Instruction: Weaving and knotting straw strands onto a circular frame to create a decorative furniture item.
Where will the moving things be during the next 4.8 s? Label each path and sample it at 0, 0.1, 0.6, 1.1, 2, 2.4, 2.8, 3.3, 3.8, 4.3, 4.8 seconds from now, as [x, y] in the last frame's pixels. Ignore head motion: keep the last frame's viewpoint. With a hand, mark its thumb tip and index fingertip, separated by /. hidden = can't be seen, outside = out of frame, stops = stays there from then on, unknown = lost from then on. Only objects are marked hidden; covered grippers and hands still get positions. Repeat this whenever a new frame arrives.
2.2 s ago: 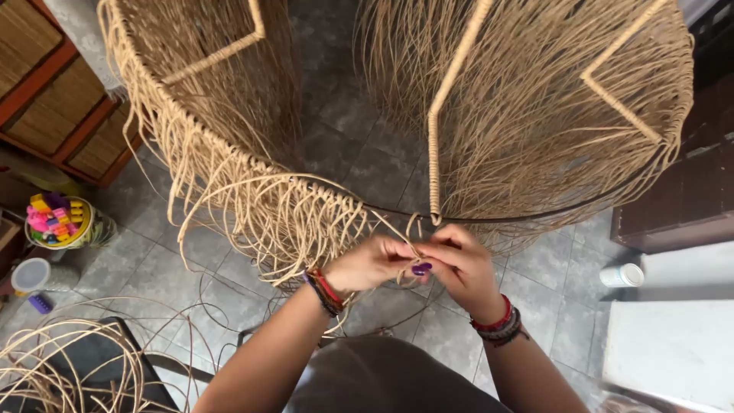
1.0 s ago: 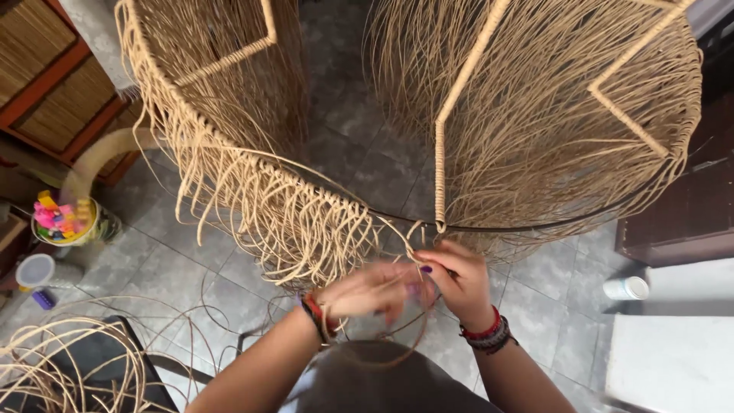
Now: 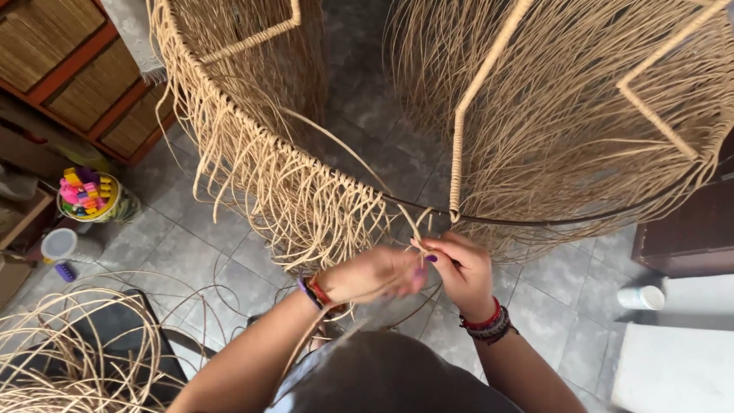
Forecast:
round metal frame with straw fringe: [430, 98] [430, 98] [430, 98] [430, 98] [430, 98] [430, 98] [430, 98] [405, 86] [396, 91] [436, 100] [451, 118]
long straw strand: [416, 243] [414, 243] [412, 245] [409, 251] [402, 222] [408, 227] [395, 213] [381, 229] [361, 214] [423, 225] [419, 209]
left hand: [417, 265]/[424, 288] [402, 306]/[397, 320] [412, 301]/[409, 316] [391, 285]/[390, 238] [382, 125]/[371, 161] [389, 113]/[389, 143] [374, 238]/[394, 260] [354, 248]/[347, 286] [367, 247]/[370, 257] [416, 199]/[428, 180] [397, 252]/[399, 202]
right hand: [427, 249]/[421, 241] [423, 247]/[417, 239] [421, 248]/[414, 242] [418, 256]/[405, 250] [406, 262]/[389, 258] [408, 276]/[397, 277] [408, 273]/[402, 259] [408, 218]/[415, 224] [407, 215]/[417, 213] [437, 183]/[440, 179] [463, 176]/[453, 161]

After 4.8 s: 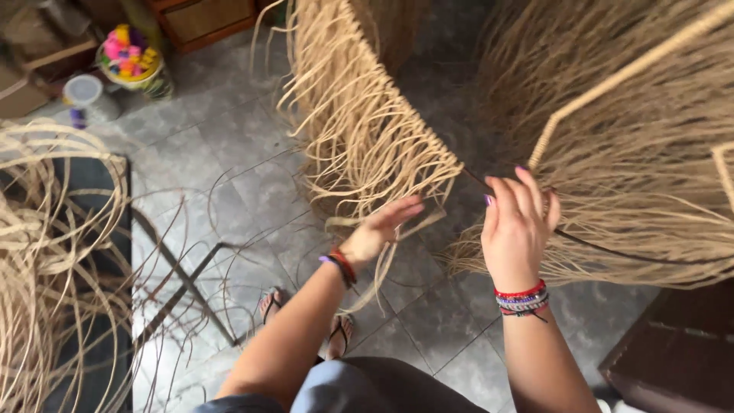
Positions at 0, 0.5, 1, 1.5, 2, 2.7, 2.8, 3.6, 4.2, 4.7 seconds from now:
long straw strand: hidden hidden hidden [74, 262] [70, 244] [22, 277] [14, 283] outside outside outside
left hand: [388, 243]/[414, 196] [203, 287]/[209, 268] [10, 366]/[2, 328] [16, 361]/[32, 336] outside/[19, 319] outside outside outside outside outside
right hand: [491, 198]/[489, 179] [365, 252]/[385, 208] [86, 330]/[39, 311] [80, 265]/[60, 256] [81, 249]/[58, 233] [150, 240]/[133, 246] [198, 224]/[179, 227] [46, 314]/[31, 323] [45, 331]/[64, 342] [26, 343]/[46, 357]

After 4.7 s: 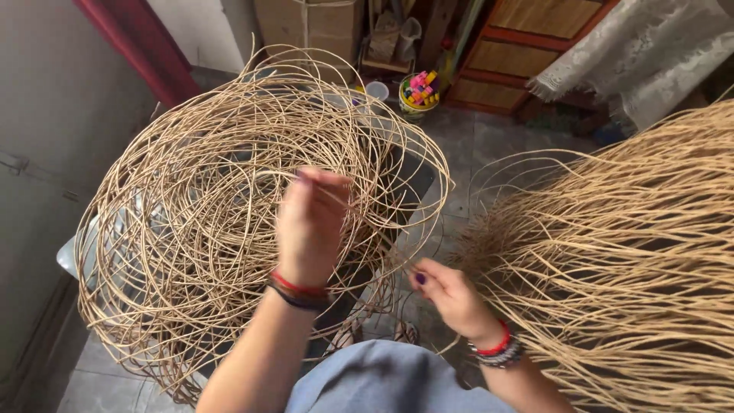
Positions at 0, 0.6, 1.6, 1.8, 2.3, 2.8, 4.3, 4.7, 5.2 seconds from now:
long straw strand: [378, 235] [455, 305] outside outside outside outside outside outside outside
left hand: [309, 177]/[324, 181] [435, 264]/[444, 279] outside outside outside outside outside outside outside
right hand: [420, 277]/[415, 292] [448, 269]/[435, 282] outside outside outside outside outside outside outside

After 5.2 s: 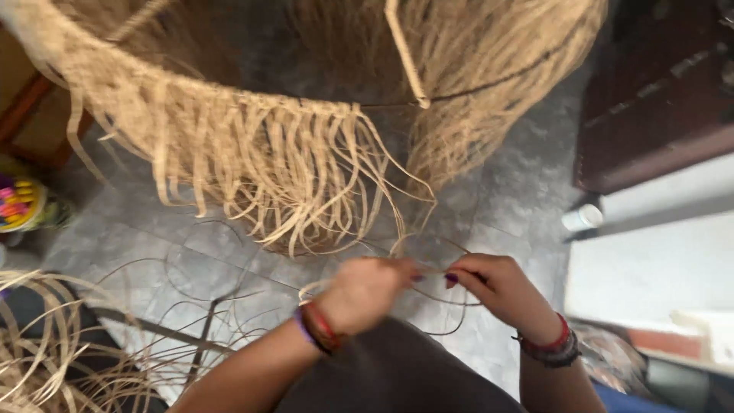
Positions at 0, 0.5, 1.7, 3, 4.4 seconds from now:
long straw strand: [434, 275] [475, 299] [594, 317] [495, 259] [498, 176]
left hand: [410, 279]/[409, 280] [424, 293]/[418, 298] [583, 317]/[577, 311] [484, 278]/[489, 277] [485, 174]/[484, 177]
right hand: [452, 273]/[446, 284] [530, 315]/[524, 324] [601, 315]/[590, 313] [498, 268]/[485, 236] [516, 181]/[518, 186]

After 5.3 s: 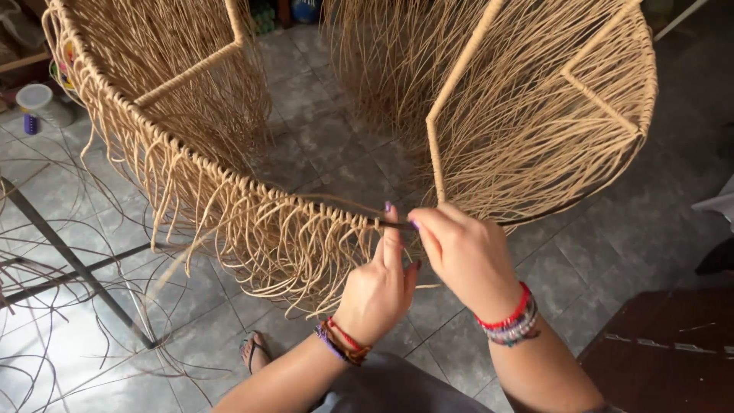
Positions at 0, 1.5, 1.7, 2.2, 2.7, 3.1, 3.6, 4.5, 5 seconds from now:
round metal frame with straw fringe: [350, 109] [389, 107] stops
long straw strand: [396, 225] [424, 252] [426, 255] [425, 252] [429, 256] [425, 264] [424, 265] [393, 257] [389, 266]
left hand: [419, 264]/[390, 215] [303, 283]/[293, 304] [290, 268]/[293, 259] [274, 234]/[259, 239] [260, 253]/[255, 253] [280, 281]/[307, 268] [375, 279]/[379, 259] [351, 146]/[356, 197] [362, 129]/[365, 177]
right hand: [419, 223]/[412, 219] [440, 271]/[430, 277] [429, 273]/[424, 279] [434, 274]/[428, 274] [432, 273]/[424, 280] [427, 276]/[415, 281] [429, 277]/[404, 280] [402, 277]/[385, 280] [398, 292]/[386, 288]

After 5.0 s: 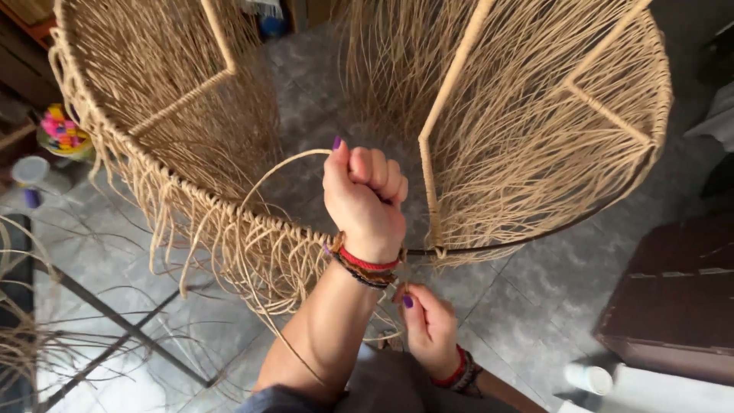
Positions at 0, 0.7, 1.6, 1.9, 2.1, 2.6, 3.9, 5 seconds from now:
round metal frame with straw fringe: [367, 115] [367, 115] [356, 133] [375, 140] [375, 153] outside stops
long straw strand: [396, 275] [384, 274] [357, 283] [335, 340] [329, 346] hidden hidden hidden
left hand: [344, 145]/[356, 192] [338, 311]/[347, 348] [347, 305]/[357, 307] [338, 321]/[349, 321] [324, 360]/[341, 340] [234, 364]/[235, 338] outside outside
right hand: [410, 298]/[397, 295] [409, 315]/[407, 316] [388, 251]/[395, 249] [407, 234]/[410, 231] [410, 225]/[412, 225] [283, 369]/[256, 341] outside outside

